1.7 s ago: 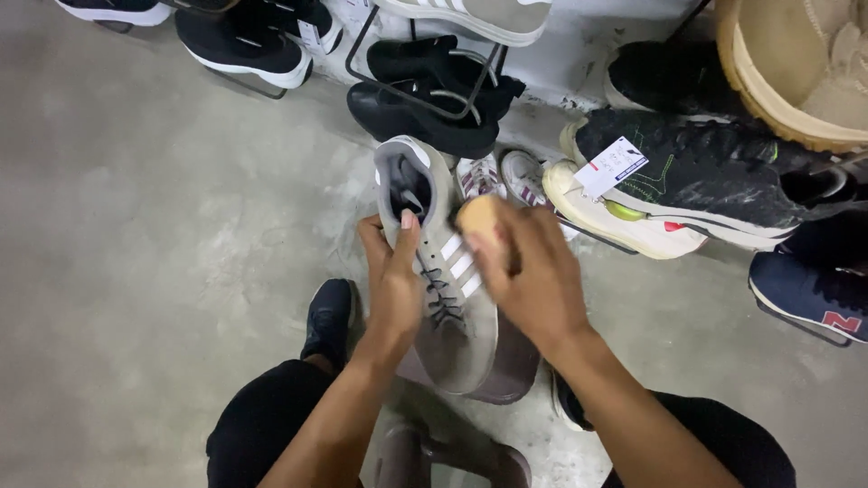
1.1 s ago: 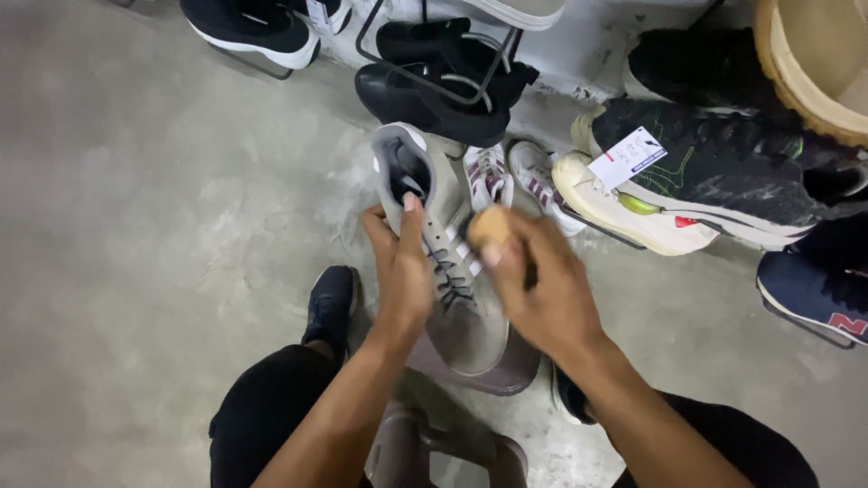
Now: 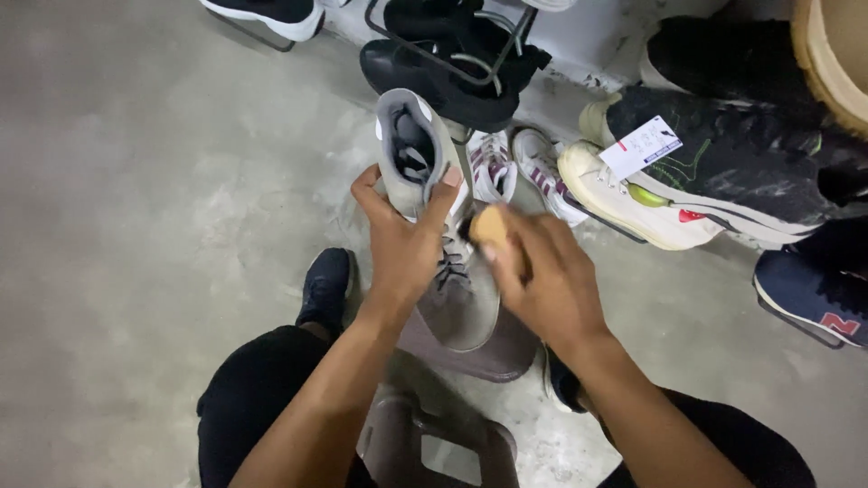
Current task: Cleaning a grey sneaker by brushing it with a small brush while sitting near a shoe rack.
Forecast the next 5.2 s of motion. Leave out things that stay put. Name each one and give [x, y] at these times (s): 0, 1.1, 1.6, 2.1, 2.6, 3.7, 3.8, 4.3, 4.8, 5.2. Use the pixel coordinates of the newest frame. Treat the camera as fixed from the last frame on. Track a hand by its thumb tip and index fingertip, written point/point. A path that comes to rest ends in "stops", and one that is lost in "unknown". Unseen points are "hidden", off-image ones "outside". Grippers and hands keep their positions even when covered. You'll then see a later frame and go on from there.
grey sneaker with white stripes: [438, 224] [437, 220] [426, 223] [424, 224] [431, 231] [411, 219] [406, 221] [395, 215] [368, 190] [365, 188]
small wooden shoe brush: [491, 233] [499, 239] [502, 268] [477, 338] [480, 311] [489, 285] [500, 250] [484, 264] [458, 265] [467, 266]
left hand: [455, 167]/[386, 163] [453, 165]/[386, 162] [427, 151]/[397, 154] [397, 134]/[368, 159] [401, 147]/[416, 151] [423, 169]/[366, 207] [420, 165]/[360, 210] [403, 163]/[340, 211] [416, 165]/[302, 170] [405, 170]/[289, 159]
right hand: [492, 246]/[504, 212] [477, 242]/[484, 197] [491, 281]/[500, 236] [462, 368]/[471, 315] [478, 337]/[484, 290] [483, 304]/[499, 278] [493, 265]/[519, 235] [481, 280]/[490, 254] [446, 280]/[448, 258] [473, 280]/[464, 259]

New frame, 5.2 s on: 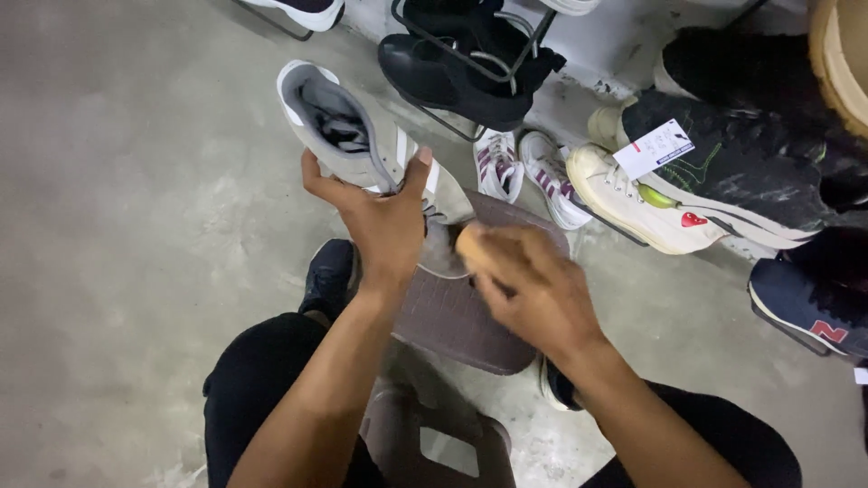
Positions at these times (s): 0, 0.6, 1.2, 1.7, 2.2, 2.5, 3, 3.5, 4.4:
grey sneaker with white stripes: [382, 169] [391, 165] [400, 165] [448, 196] [455, 235] [433, 229] [441, 220] [442, 222] [447, 233]
small wooden shoe brush: [477, 251] [456, 264] [479, 259] [532, 248] [497, 266] [472, 327] [478, 310] [483, 291] [477, 292]
left hand: [422, 154]/[310, 137] [431, 157]/[328, 139] [447, 157]/[340, 139] [477, 140]/[399, 133] [463, 142]/[477, 188] [430, 144]/[455, 184] [446, 143]/[467, 177] [449, 150]/[463, 188] [476, 167]/[451, 165]
right hand: [482, 265]/[476, 244] [449, 279]/[451, 261] [474, 276]/[479, 256] [526, 254]/[537, 204] [491, 285]/[502, 244] [461, 351]/[467, 305] [477, 332]/[474, 287] [476, 307]/[479, 268] [469, 316]/[477, 274]

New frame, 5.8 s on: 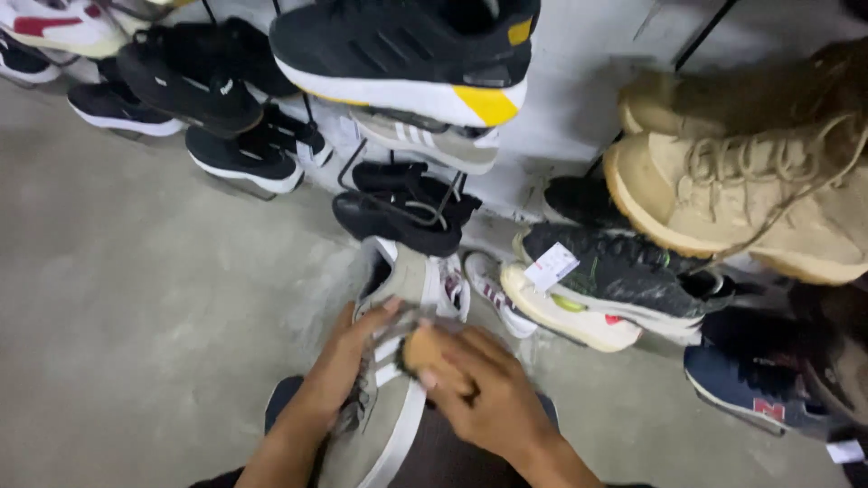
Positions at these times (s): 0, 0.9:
left hand: [392, 302]/[352, 300] [397, 305]/[396, 303]

